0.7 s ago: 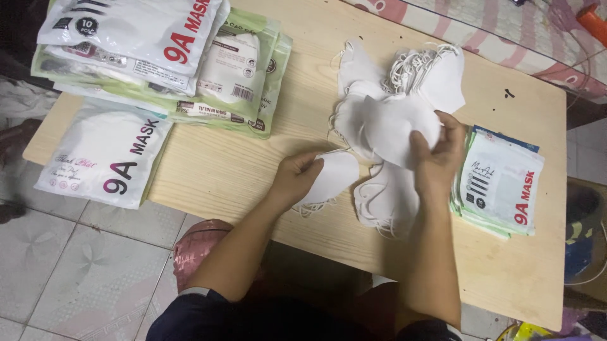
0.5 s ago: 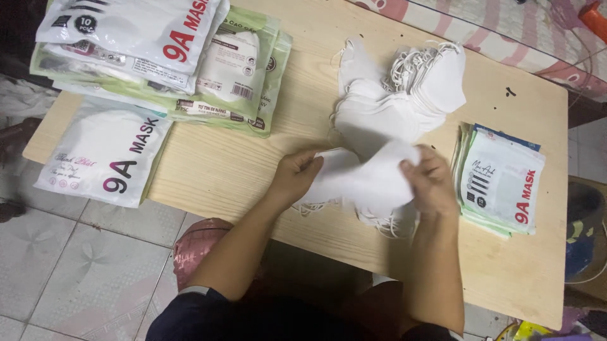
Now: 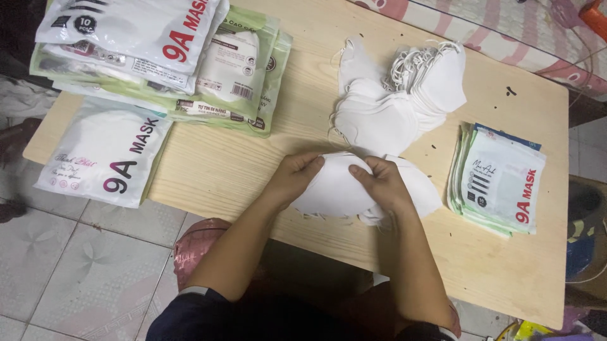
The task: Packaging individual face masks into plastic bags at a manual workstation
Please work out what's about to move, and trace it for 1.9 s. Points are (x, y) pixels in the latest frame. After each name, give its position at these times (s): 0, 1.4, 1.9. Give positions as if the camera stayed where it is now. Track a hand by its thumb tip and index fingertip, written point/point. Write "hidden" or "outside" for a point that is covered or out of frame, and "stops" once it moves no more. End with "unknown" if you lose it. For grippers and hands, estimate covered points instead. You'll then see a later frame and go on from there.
white folded face mask: (377, 126) (380, 168) (337, 190)
right hand: (348, 167)/(352, 174) (405, 142)/(409, 136) (347, 163)/(348, 158)

